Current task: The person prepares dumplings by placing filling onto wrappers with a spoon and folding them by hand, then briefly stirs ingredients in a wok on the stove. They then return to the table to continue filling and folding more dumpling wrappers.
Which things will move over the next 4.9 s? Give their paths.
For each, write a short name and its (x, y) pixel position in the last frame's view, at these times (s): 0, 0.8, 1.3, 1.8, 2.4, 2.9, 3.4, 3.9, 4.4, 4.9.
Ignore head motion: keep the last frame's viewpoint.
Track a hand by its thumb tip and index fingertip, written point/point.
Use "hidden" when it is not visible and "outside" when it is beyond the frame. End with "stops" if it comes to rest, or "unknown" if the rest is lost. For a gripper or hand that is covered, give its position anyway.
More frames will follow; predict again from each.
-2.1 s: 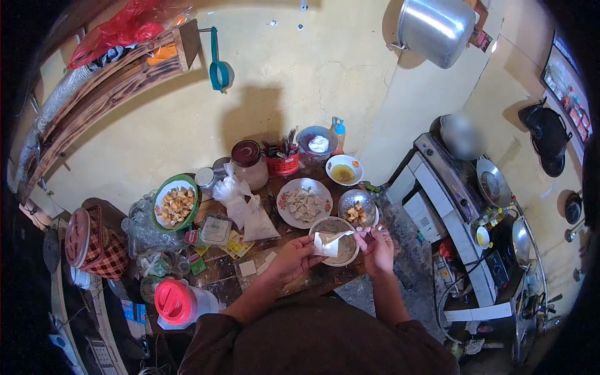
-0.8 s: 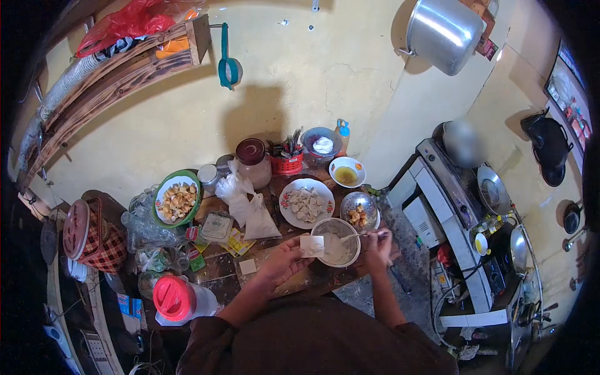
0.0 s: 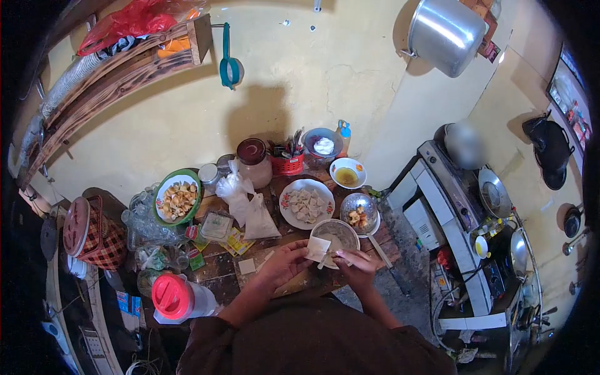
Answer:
metal spoon: (324, 260) (324, 260) (324, 260) (324, 260) (324, 260) (324, 260) (326, 258) (324, 260) (332, 243) (340, 238)
square dumpling wrapper: (317, 249) (328, 256) (326, 257) (324, 260) (320, 257) (320, 245) (285, 207) (288, 203) hidden hidden
left hand: (304, 249)/(310, 242) (310, 267)/(315, 253) (313, 267)/(316, 260) (315, 265)/(312, 257) (315, 259)/(309, 247) (316, 244)/(311, 231) (287, 211)/(284, 204) (289, 207)/(285, 202) (277, 257)/(274, 252) (283, 272)/(280, 261)
right hand: (335, 259)/(339, 249) (343, 262)/(345, 256) (335, 264)/(336, 257) (330, 264)/(346, 251) (326, 260)/(338, 249) (323, 248)/(331, 239) (330, 258)/(326, 247) (328, 261)/(322, 256) (337, 247)/(334, 243) (350, 241)/(348, 237)

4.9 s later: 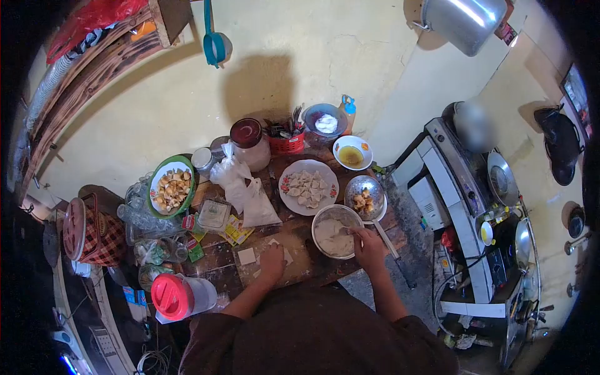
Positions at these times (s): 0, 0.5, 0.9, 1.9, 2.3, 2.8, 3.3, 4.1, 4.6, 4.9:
metal spoon: (345, 231) (353, 231) (332, 241) (324, 252) (331, 242) (330, 241) (332, 248) (336, 246) (299, 274) (296, 271)
square dumpling wrapper: (285, 256) (292, 249) (315, 230) (292, 248) (296, 245) (303, 251) (304, 258) (290, 255) (287, 255) (292, 263)
round bowl of pale filling: (337, 232) (337, 232) (337, 232) (314, 250) stops
left hand: (284, 262)/(280, 250) (286, 245)/(282, 242) (308, 226)/(310, 227) (287, 245)/(291, 246) (284, 241)/(288, 235) (294, 252)/(303, 240) (296, 256)/(306, 247) (282, 253)/(289, 243) (275, 245)/(285, 242) (283, 250)/(292, 247)
right hand: (355, 235)/(353, 231) (367, 239)/(368, 236) (334, 246)/(334, 243) (333, 246)/(336, 242) (356, 235)/(354, 231) (355, 241)/(358, 241) (351, 246)/(353, 245) (359, 244)/(361, 241) (307, 271)/(303, 266) (314, 271)/(314, 261)

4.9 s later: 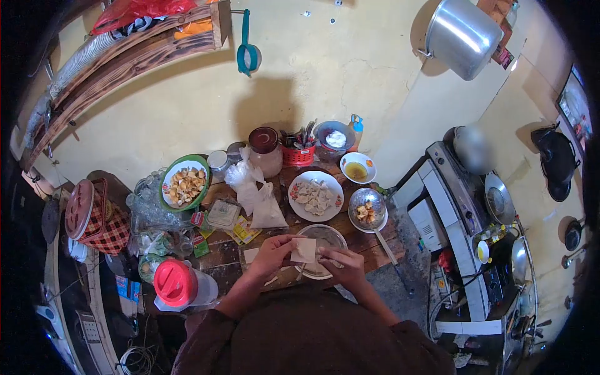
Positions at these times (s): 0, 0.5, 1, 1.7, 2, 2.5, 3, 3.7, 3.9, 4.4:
square dumpling wrapper: (304, 249) (323, 247) (320, 254) (323, 253) (323, 253) (322, 250) (314, 243) (309, 194) (312, 196) hidden
left hand: (294, 240)/(303, 239) (302, 256)/(305, 235) (305, 262)/(310, 254) (314, 260)/(313, 253) (315, 257)/(310, 249) (316, 253)/(311, 241) (312, 247)/(309, 232) (287, 267)/(283, 254) (289, 267)/(285, 255) (285, 263)/(282, 260)
right hand: (322, 260)/(323, 250) (334, 256)/(334, 250) (327, 262)/(330, 256) (327, 261)/(333, 251) (326, 257)/(341, 244) (325, 255)/(335, 241) (319, 245)/(327, 231) (309, 201)/(309, 198) (314, 204)/(315, 198) (310, 266)/(305, 263)

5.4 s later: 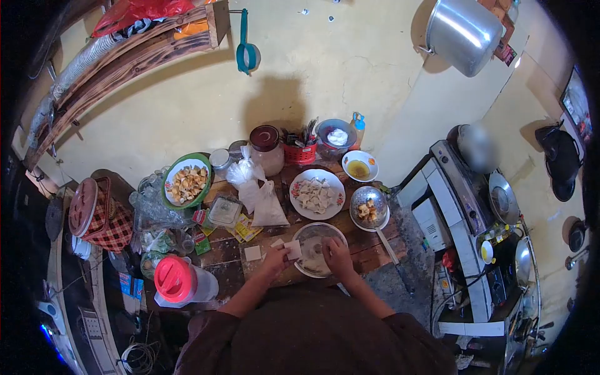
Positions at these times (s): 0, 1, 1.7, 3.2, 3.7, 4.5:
metal spoon: (322, 247) (308, 260) (337, 243) (341, 244) (312, 263) (309, 269)
square dumpling wrapper: (292, 249) (293, 249) (287, 244) (304, 251) (298, 245) (305, 254)
left hand: (289, 247)/(292, 245) (291, 249)/(293, 246) (281, 244)/(285, 240) (296, 250)/(306, 243) (289, 243)/(297, 236) (297, 249)/(306, 240)
right hand: (324, 245)/(325, 241) (307, 261)/(305, 258) (358, 235)/(356, 234) (361, 235)/(360, 233) (314, 265)/(311, 257) (316, 259)/(315, 253)

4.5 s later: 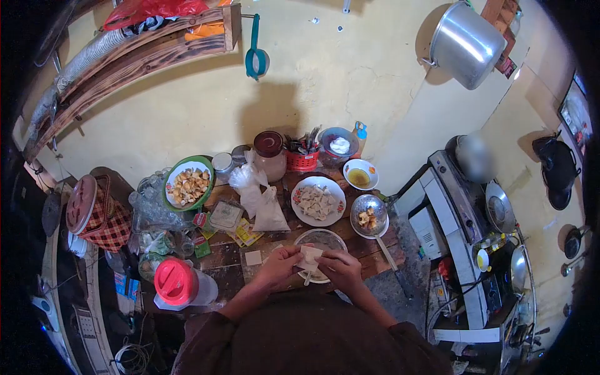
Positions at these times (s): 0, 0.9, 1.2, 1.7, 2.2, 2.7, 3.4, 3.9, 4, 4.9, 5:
metal spoon: (308, 277) (308, 277) (308, 277) (308, 277) (308, 277) (308, 277) (308, 277) (308, 277) (308, 277) (311, 268) (319, 256)
square dumpling wrapper: (309, 259) (317, 258) (319, 259) (319, 258) (317, 254) (311, 249) (336, 187) (334, 188) (335, 189) hidden hidden
left hand: (301, 254)/(310, 246) (303, 263)/(306, 258) (310, 267)/(312, 260) (312, 263)/(307, 255) (313, 259)/(308, 247) (308, 251)/(305, 241) (282, 255)/(280, 241) (269, 254)/(268, 242) (268, 254)/(267, 243) (280, 260)/(276, 249) (280, 258)/(275, 248)
right hand: (320, 264)/(320, 258) (330, 265)/(330, 260) (326, 268)/(328, 262) (324, 263)/(337, 241) (321, 258)/(331, 240) (315, 251)/(320, 236) (339, 187)/(338, 183) (338, 192)/(335, 182) (339, 191)/(336, 182) (315, 267)/(310, 264) (321, 259)/(317, 256)

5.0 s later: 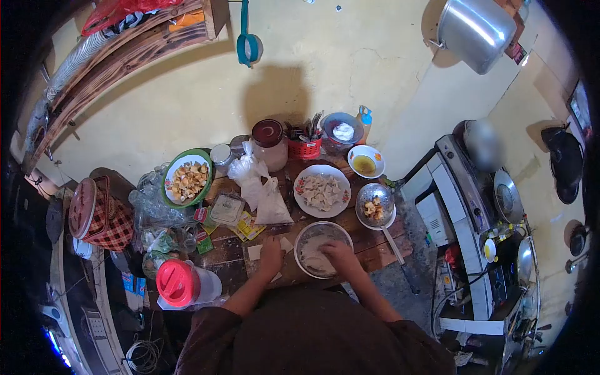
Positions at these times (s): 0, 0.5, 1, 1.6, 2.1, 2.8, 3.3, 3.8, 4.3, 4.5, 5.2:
metal spoon: (323, 249) (341, 244) (322, 259) (331, 256) (319, 262) (339, 246) (339, 248) (342, 245) (309, 277) stops
square dumpling wrapper: (285, 245) (287, 242) (292, 240) (297, 248) (298, 247) (312, 251) (315, 254) (308, 248) (302, 254) (308, 257) (322, 258)
left hand: (283, 253)/(278, 242) (283, 246)/(280, 241) (286, 238)/(289, 243) (292, 246)/(295, 247) (292, 245)/(296, 246) (306, 253)/(312, 244) (306, 254)/(315, 245) (297, 247)/(303, 237) (293, 245)/(299, 240) (299, 247)/(303, 240) (305, 263)/(308, 258)
right hand: (325, 255)/(321, 251) (347, 248)/(345, 243) (322, 263)/(321, 259) (337, 253)/(333, 253) (323, 258)/(321, 255) (365, 241)/(362, 237) (359, 240)/(356, 239) (364, 237)/(361, 236) (318, 274)/(312, 264) (325, 267)/(322, 259) (334, 265)/(335, 260)

